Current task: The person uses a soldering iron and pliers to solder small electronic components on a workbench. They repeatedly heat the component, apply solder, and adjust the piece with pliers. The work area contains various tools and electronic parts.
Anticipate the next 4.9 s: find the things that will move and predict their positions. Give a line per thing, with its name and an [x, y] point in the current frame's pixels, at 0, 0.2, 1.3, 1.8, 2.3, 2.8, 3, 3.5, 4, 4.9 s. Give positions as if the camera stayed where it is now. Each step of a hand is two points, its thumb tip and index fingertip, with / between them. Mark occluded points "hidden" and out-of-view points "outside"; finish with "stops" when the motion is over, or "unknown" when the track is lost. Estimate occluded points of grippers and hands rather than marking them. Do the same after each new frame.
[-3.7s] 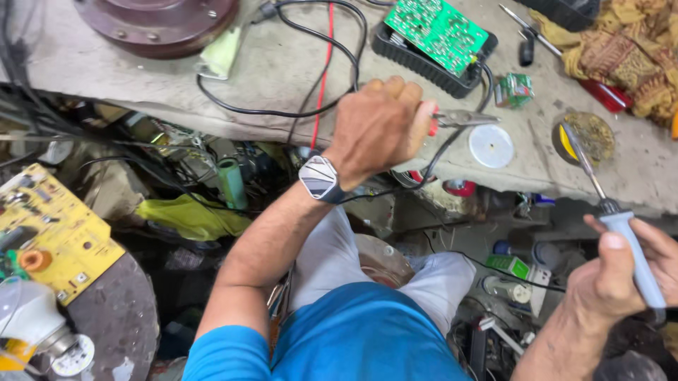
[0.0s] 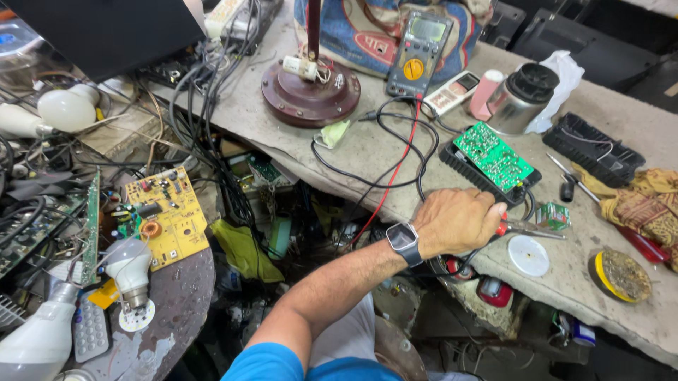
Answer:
red-handled needle-nose pliers: [517, 226] [519, 228] [512, 238] stops
soldering iron with grey-blue handle: hidden hidden [623, 364] [612, 358] [611, 357] [611, 358] [604, 355] [608, 354] [610, 349] [613, 349]
left hand: [502, 210]/[484, 212] [502, 211]/[484, 213] [489, 219]/[478, 220] [488, 219]/[474, 222] [488, 219]/[473, 222] [489, 221]/[473, 222] [484, 223]/[474, 223] [483, 223]/[473, 223] [491, 221]/[479, 220] [490, 222]/[475, 222]
right hand: [658, 359]/[643, 354] [660, 371]/[644, 365] outside [605, 375]/[634, 374] [604, 373]/[633, 372] [604, 372]/[634, 371] [595, 369]/[623, 368] [602, 372]/[626, 366] [603, 366]/[628, 361] [609, 368]/[635, 361]

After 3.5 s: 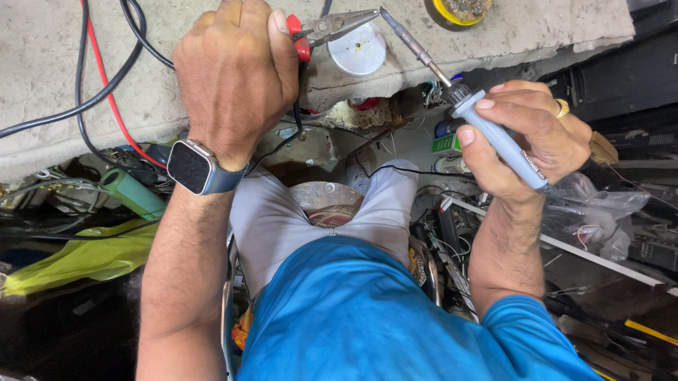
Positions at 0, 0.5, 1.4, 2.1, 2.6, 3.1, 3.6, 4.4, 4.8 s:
soldering iron with grey-blue handle: [466, 103] [466, 99] [469, 96] [475, 93] [485, 86] [489, 81] [509, 60] [503, 76] [497, 78]
right hand: [466, 127]/[485, 104] [466, 121]/[485, 100] [471, 120]/[491, 96] [477, 114]/[498, 91] [487, 109]/[508, 82] [497, 102]/[519, 74] [529, 71]/[538, 50] [529, 83]/[519, 78] [525, 83]/[511, 83]

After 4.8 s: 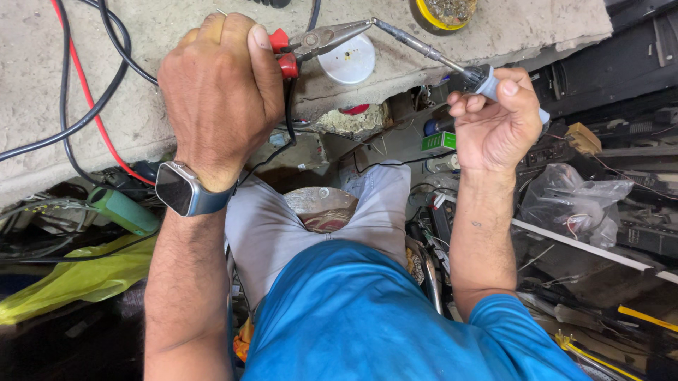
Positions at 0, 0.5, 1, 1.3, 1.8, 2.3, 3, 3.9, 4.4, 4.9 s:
soldering iron with grey-blue handle: [483, 80] [482, 84] [475, 99] [476, 98] [476, 95] [476, 94] [475, 93] [478, 91] [481, 93] [477, 89]
right hand: [511, 84]/[497, 85] [510, 91]/[499, 86] [493, 115]/[498, 96] [496, 113]/[499, 94] [496, 112]/[500, 91] [496, 110]/[500, 94] [497, 109]/[500, 93] stops

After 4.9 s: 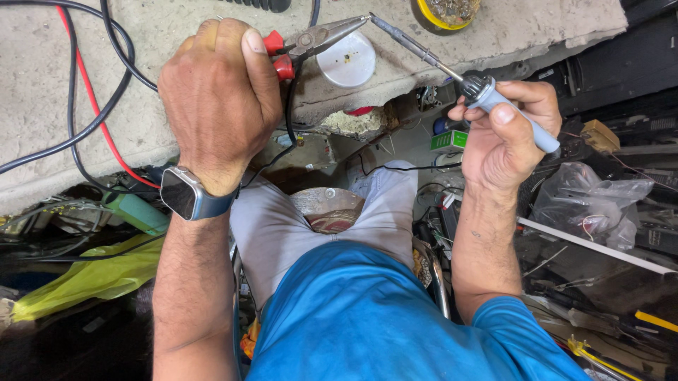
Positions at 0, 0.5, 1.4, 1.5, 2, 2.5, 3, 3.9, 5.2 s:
red-handled needle-nose pliers: [305, 42] [305, 41] [308, 36] [308, 36] [307, 36] [299, 34] [294, 29] [295, 22] [296, 22]
soldering iron with grey-blue handle: [482, 92] [480, 94] [475, 87] [475, 85] [477, 84] [524, 90] [488, 103] [457, 113] [432, 132]
left hand: [246, 46]/[247, 54] [252, 39]/[250, 51] [261, 29]/[256, 41] [260, 28]/[255, 42] [260, 28]/[255, 42] [241, 16]/[252, 50] outside/[243, 53] outside/[248, 65] outside/[243, 28]
right hand: [504, 107]/[508, 90] [501, 111]/[505, 95] [493, 105]/[495, 88] [494, 102]/[495, 87] [496, 98]/[498, 83] [548, 104]/[542, 89] [500, 129]/[514, 102] [453, 139]/[478, 119] [421, 152]/[435, 148]

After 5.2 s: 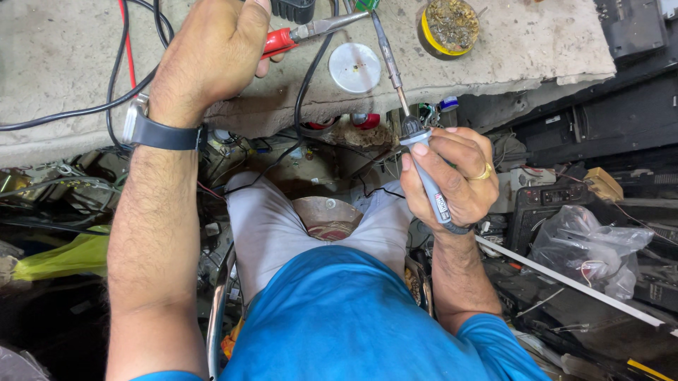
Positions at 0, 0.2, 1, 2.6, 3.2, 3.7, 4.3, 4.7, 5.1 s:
red-handled needle-nose pliers: [306, 32] [307, 32] [307, 31] [293, 62] [321, 61] [264, 49] [197, 35] [138, 24] [146, 19]
soldering iron with grey-blue handle: [415, 135] [415, 136] [426, 136] [572, 207] [532, 121] [528, 114] stops
left hand: outside/[261, 33] outside/[261, 27] outside/[264, 22] [241, 76]/[251, 81] [277, 61]/[266, 58] [179, 58]/[179, 71] unknown
right hand: [407, 156]/[417, 150] [406, 157]/[414, 151] [415, 155]/[431, 147] [601, 218]/[588, 210] [560, 118]/[535, 124] [514, 113]/[503, 116] unknown

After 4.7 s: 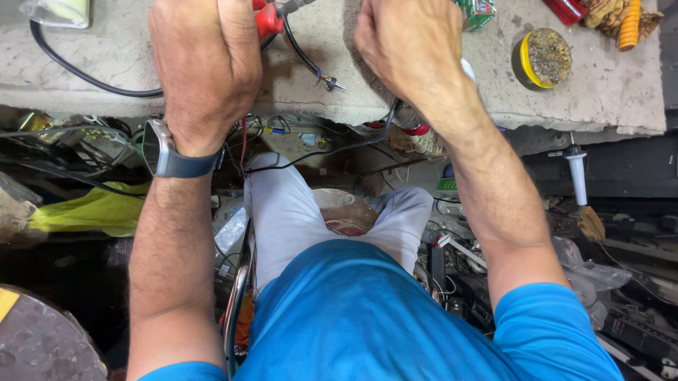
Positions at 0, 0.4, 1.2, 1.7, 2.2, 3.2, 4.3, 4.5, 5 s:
red-handled needle-nose pliers: [284, 6] [294, 3] outside [277, 8] [270, 5] [253, 5] [410, 57] [405, 58] [405, 56]
short piece of thin wire: hidden [470, 42] [477, 60] [505, 88] [522, 75] [525, 77] [475, 72] [465, 75] [463, 77]
left hand: outside/[237, 23] outside/[236, 25] outside/[247, 11] [216, 25]/[234, 28] [204, 33]/[224, 32] [208, 38]/[225, 28] [359, 44]/[346, 60] [353, 48]/[339, 63] [347, 49]/[342, 53]

